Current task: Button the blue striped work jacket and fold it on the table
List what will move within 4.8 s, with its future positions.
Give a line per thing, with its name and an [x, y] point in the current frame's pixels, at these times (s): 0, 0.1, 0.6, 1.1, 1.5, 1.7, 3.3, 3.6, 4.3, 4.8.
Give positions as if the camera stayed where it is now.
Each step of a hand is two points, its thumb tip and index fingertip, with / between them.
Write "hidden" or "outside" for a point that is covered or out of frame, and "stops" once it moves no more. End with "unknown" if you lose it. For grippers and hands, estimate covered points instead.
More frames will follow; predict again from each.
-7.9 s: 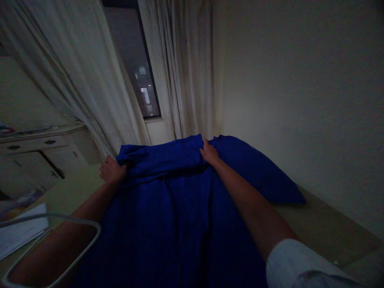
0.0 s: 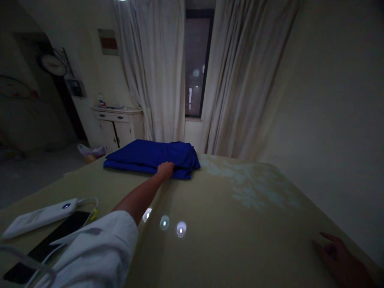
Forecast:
blue work jacket with yellow stripes: [153, 154] [153, 152] [184, 198] [207, 244] [211, 195] [211, 204] [215, 259] [209, 252] [201, 258] [197, 213]
left hand: [173, 168]/[173, 168] [173, 165]/[173, 165] [238, 221]/[240, 211] [173, 201]/[171, 188] [173, 167]/[176, 162] [156, 187]/[160, 186] [224, 205]/[224, 204] [177, 157]/[177, 158] unknown
right hand: [315, 239]/[318, 227] [314, 240]/[317, 230] [317, 242]/[319, 237] [261, 229]/[273, 209] [270, 185]/[278, 174] [295, 227]/[299, 201] [369, 267]/outside [365, 261]/outside [245, 191]/[254, 181] [238, 166]/[245, 155]

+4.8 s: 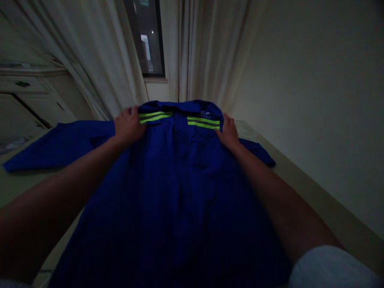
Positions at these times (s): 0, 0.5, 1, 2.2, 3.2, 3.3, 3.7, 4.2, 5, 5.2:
blue work jacket with yellow stripes: [177, 188] [181, 204] [172, 201] [173, 242] [180, 211] [182, 207] [182, 198] [176, 196] [178, 199] [178, 201]
left hand: [148, 121]/[138, 109] [163, 174]/[167, 166] [177, 227]/[177, 203] [164, 252]/[177, 231] [167, 162]/[171, 160] [171, 155]/[178, 151] [168, 150]/[172, 140] [166, 153]/[172, 145] [172, 156]/[179, 149] [174, 154]/[179, 150]
right hand: [215, 128]/[222, 113] [187, 182]/[187, 164] [176, 213]/[173, 191] outside [190, 178]/[187, 164] [194, 176]/[189, 162] [201, 171]/[196, 158] [177, 152]/[177, 142] [180, 156]/[176, 155] [183, 175]/[180, 175]

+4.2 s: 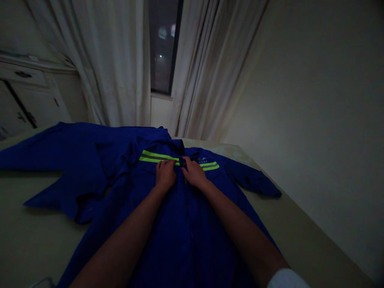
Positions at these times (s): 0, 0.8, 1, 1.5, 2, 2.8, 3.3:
blue work jacket with yellow stripes: [177, 218] [179, 221] [181, 224] [183, 231] [183, 238] [185, 243] [190, 261]
left hand: [171, 169]/[176, 162] [176, 173]/[183, 167] [178, 172]/[183, 167] [185, 174]/[184, 168] [184, 174]/[183, 167] [187, 177]/[183, 166] [186, 180]/[182, 181]
right hand: [182, 170]/[183, 160] [185, 174]/[180, 173] [189, 195]/[185, 194] [193, 210]/[188, 208] [202, 239]/[196, 243] outside outside

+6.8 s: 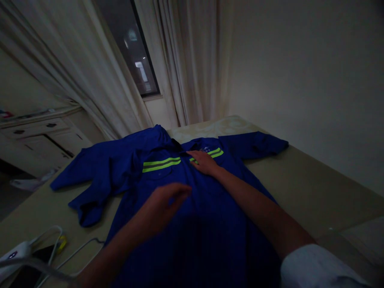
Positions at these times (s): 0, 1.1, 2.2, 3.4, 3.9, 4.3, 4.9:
blue work jacket with yellow stripes: [192, 204] [202, 189] [175, 201] [191, 198] [188, 200] [188, 200] [181, 189]
right hand: [191, 161]/[187, 153] [225, 133]/[226, 125] [165, 161]/[166, 146] [180, 161]/[178, 157] [217, 143]/[220, 134] [214, 147]/[224, 141] [213, 131]/[219, 118]

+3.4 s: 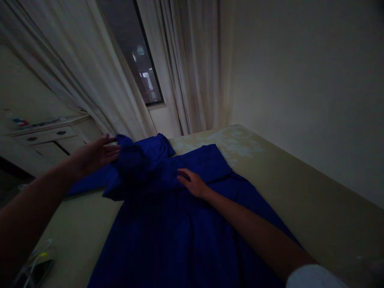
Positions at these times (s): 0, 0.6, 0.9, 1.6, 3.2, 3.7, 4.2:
blue work jacket with yellow stripes: [189, 216] [187, 216] [187, 216] [180, 205] [188, 268] [167, 190] [175, 192]
left hand: [112, 136]/[122, 143] [145, 176]/[139, 174] [139, 173]/[138, 175] [138, 148]/[121, 141] unknown
right hand: [179, 175]/[177, 170] [217, 156]/[220, 146] [214, 158]/[225, 152] [213, 143]/[219, 129] outside [202, 141]/[194, 129] [213, 198]/[200, 187]

